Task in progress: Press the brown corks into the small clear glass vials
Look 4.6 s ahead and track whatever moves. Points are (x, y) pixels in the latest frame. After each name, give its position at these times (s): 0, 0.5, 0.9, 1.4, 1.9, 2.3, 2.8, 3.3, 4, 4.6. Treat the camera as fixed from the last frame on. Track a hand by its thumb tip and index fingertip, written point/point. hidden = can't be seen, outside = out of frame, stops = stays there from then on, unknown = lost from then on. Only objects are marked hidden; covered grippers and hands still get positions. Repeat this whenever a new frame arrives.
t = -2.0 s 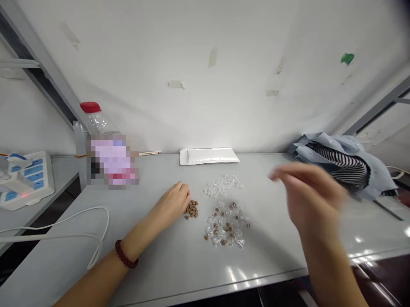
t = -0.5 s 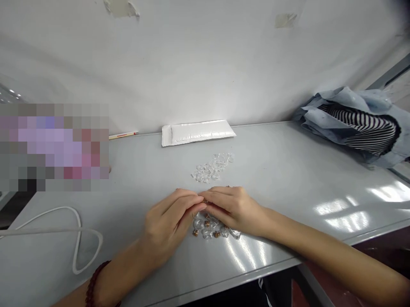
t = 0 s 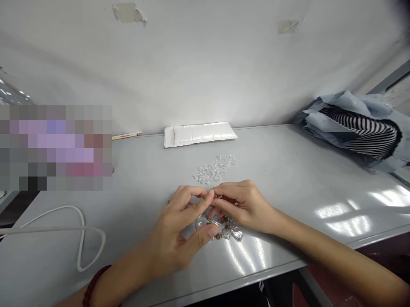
small clear glass vial: hidden hidden hidden (216, 180) (216, 178) (207, 195) (204, 199) (207, 189) (216, 184) hidden
brown cork: hidden hidden hidden hidden hidden (196, 199) (198, 199) (202, 186) (211, 188) hidden
left hand: (211, 222)/(224, 195) (179, 191)/(185, 187) (170, 212)/(172, 214) (177, 207)/(181, 213) (191, 204)/(191, 207) (197, 201)/(198, 199) (197, 200)/(200, 205) (199, 205)/(205, 183) (183, 194)/(187, 191) (184, 199)/(189, 202)
right hand: (213, 199)/(206, 209) (220, 197)/(216, 196) (229, 171)/(223, 174) (221, 182)/(215, 180) (223, 180)/(216, 182) (215, 197)/(208, 193) (208, 202)/(206, 196) (209, 190)/(209, 186) (218, 182)/(216, 187) (212, 183)/(205, 179)

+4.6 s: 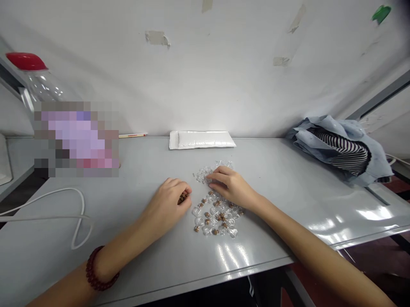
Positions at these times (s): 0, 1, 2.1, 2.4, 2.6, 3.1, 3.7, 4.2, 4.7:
small clear glass vial: (208, 180) (208, 197) (209, 203) (213, 190) (213, 191) hidden hidden hidden hidden
brown cork: hidden (204, 199) (205, 203) (210, 189) (209, 191) hidden hidden hidden hidden
small clear glass vial: hidden hidden hidden hidden hidden (209, 181) (207, 191) (205, 195) (206, 196)
left hand: (187, 195)/(191, 199) (202, 196)/(200, 202) (204, 199)/(198, 209) (187, 188)/(188, 190) (188, 207)/(195, 204) (189, 202)/(193, 204) (193, 195)/(198, 196) (196, 194)/(203, 195) (198, 195)/(203, 197)
right hand: (212, 184)/(206, 180) (210, 195)/(205, 204) (211, 201)/(205, 211) (214, 190)/(209, 192) (216, 191)/(214, 193) (213, 184)/(208, 180) (211, 194)/(204, 190) (208, 199)/(203, 197) (210, 198)/(203, 197)

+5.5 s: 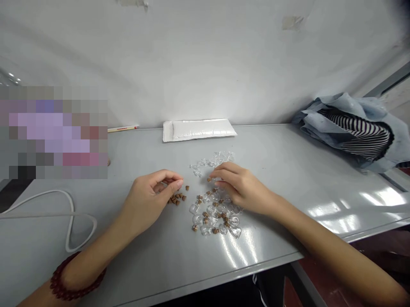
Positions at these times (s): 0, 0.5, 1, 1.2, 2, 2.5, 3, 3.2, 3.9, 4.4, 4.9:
small clear glass vial: hidden hidden (202, 175) (204, 175) (197, 190) (199, 190) (206, 183) (212, 181) hidden hidden hidden
brown cork: hidden hidden hidden hidden (194, 183) (196, 183) (202, 183) hidden hidden hidden hidden
left hand: (183, 180)/(182, 185) (189, 192)/(194, 194) (190, 194)/(196, 198) (192, 193)/(200, 196) (194, 183)/(196, 183) (194, 185)/(198, 184) (185, 187)/(194, 178) (183, 195)/(189, 189) (183, 196)/(183, 201) (183, 192)/(190, 191) (182, 190)/(189, 190)
right hand: (220, 182)/(207, 181) (222, 179)/(212, 181) (220, 176)/(199, 179) (215, 178)/(201, 179) (197, 198)/(197, 185) (198, 196)/(203, 186) (204, 188)/(212, 186) (212, 182)/(210, 181) (244, 157)/(232, 152) (238, 164)/(232, 164) (232, 165)/(232, 164)

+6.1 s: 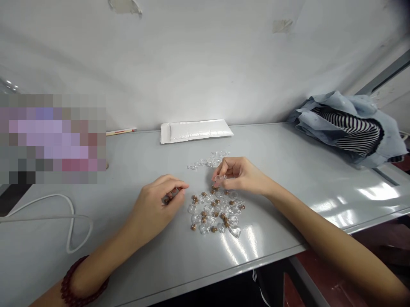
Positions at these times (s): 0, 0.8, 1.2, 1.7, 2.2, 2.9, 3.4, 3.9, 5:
small clear glass vial: (218, 178) (216, 181) (205, 195) (200, 197) (199, 193) (200, 191) (212, 185) hidden hidden
brown cork: hidden hidden (197, 191) (195, 192) (195, 188) (196, 186) (208, 186) hidden hidden
left hand: (182, 190)/(188, 191) (183, 190)/(188, 192) (193, 193)/(197, 194) (190, 194)/(200, 194) (188, 193)/(196, 194) (190, 196)/(200, 193) (181, 187)/(188, 178) (155, 187)/(165, 178) (174, 185)/(178, 187)
right hand: (220, 186)/(227, 179) (217, 187)/(225, 180) (210, 204)/(212, 198) (201, 208)/(206, 200) (202, 201)/(208, 196) (203, 196)/(211, 193) (212, 188)/(212, 186) (225, 165)/(221, 167) (215, 176)/(210, 175)

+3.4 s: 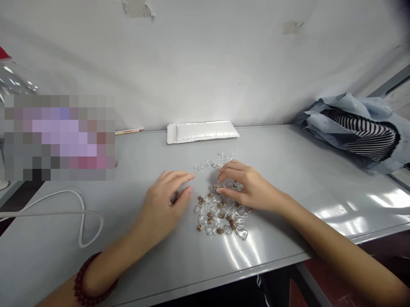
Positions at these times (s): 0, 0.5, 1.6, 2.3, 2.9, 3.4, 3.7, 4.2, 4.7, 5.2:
small clear glass vial: hidden hidden (219, 173) (214, 179) (212, 192) (217, 187) (217, 182) stops
brown cork: hidden hidden hidden (209, 193) (210, 197) (214, 185) (211, 183) stops
brown cork: hidden hidden hidden hidden hidden hidden hidden hidden (171, 201) (174, 192)
left hand: (188, 187)/(195, 179) (162, 187)/(172, 178) (181, 185)/(184, 187) (203, 194)/(207, 195) (208, 197)/(208, 200) (190, 180)/(186, 190) (158, 197)/(157, 193) (169, 202)/(175, 203) (168, 203)/(168, 205) (177, 188)/(172, 193)
right hand: (219, 190)/(219, 187) (232, 166)/(228, 169) (221, 178)/(216, 176) (216, 179)/(217, 176) (213, 192)/(211, 191) (217, 186)/(214, 187) (223, 180)/(221, 186) (232, 166)/(231, 171) (234, 165)/(227, 165) (236, 168)/(236, 170)

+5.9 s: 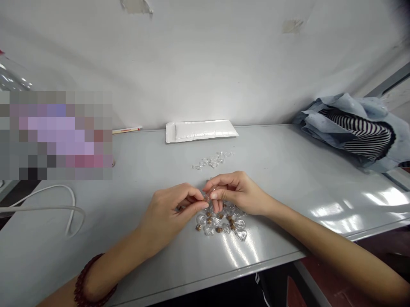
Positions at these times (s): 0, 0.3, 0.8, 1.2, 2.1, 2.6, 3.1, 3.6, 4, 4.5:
small clear glass vial: (208, 196) (208, 198) (207, 207) (215, 188) hidden hidden hidden hidden hidden hidden
brown cork: (206, 201) (206, 203) (204, 208) (212, 191) hidden hidden hidden hidden hidden hidden
small clear glass vial: hidden hidden hidden hidden (229, 154) (230, 157) (210, 182) (209, 191) (208, 203) (216, 184)
brown cork: hidden hidden hidden (189, 216) (192, 193) (192, 192) (201, 193) (204, 194) (205, 204) (213, 184)
left hand: (204, 201)/(202, 206) (205, 203)/(202, 210) (208, 205)/(198, 214) (188, 219)/(190, 226) (191, 195)/(192, 200) (190, 195)/(192, 197) (197, 194)/(201, 192) (202, 197)/(204, 196) (207, 208)/(203, 208) (173, 194)/(180, 192)
right hand: (208, 195)/(203, 197) (210, 196)/(205, 198) (207, 208)/(203, 217) (216, 190)/(209, 187) (233, 158)/(225, 150) (231, 159)/(230, 157) (215, 183)/(212, 178) (210, 193)/(208, 187) (209, 204)/(204, 201) (217, 184)/(217, 182)

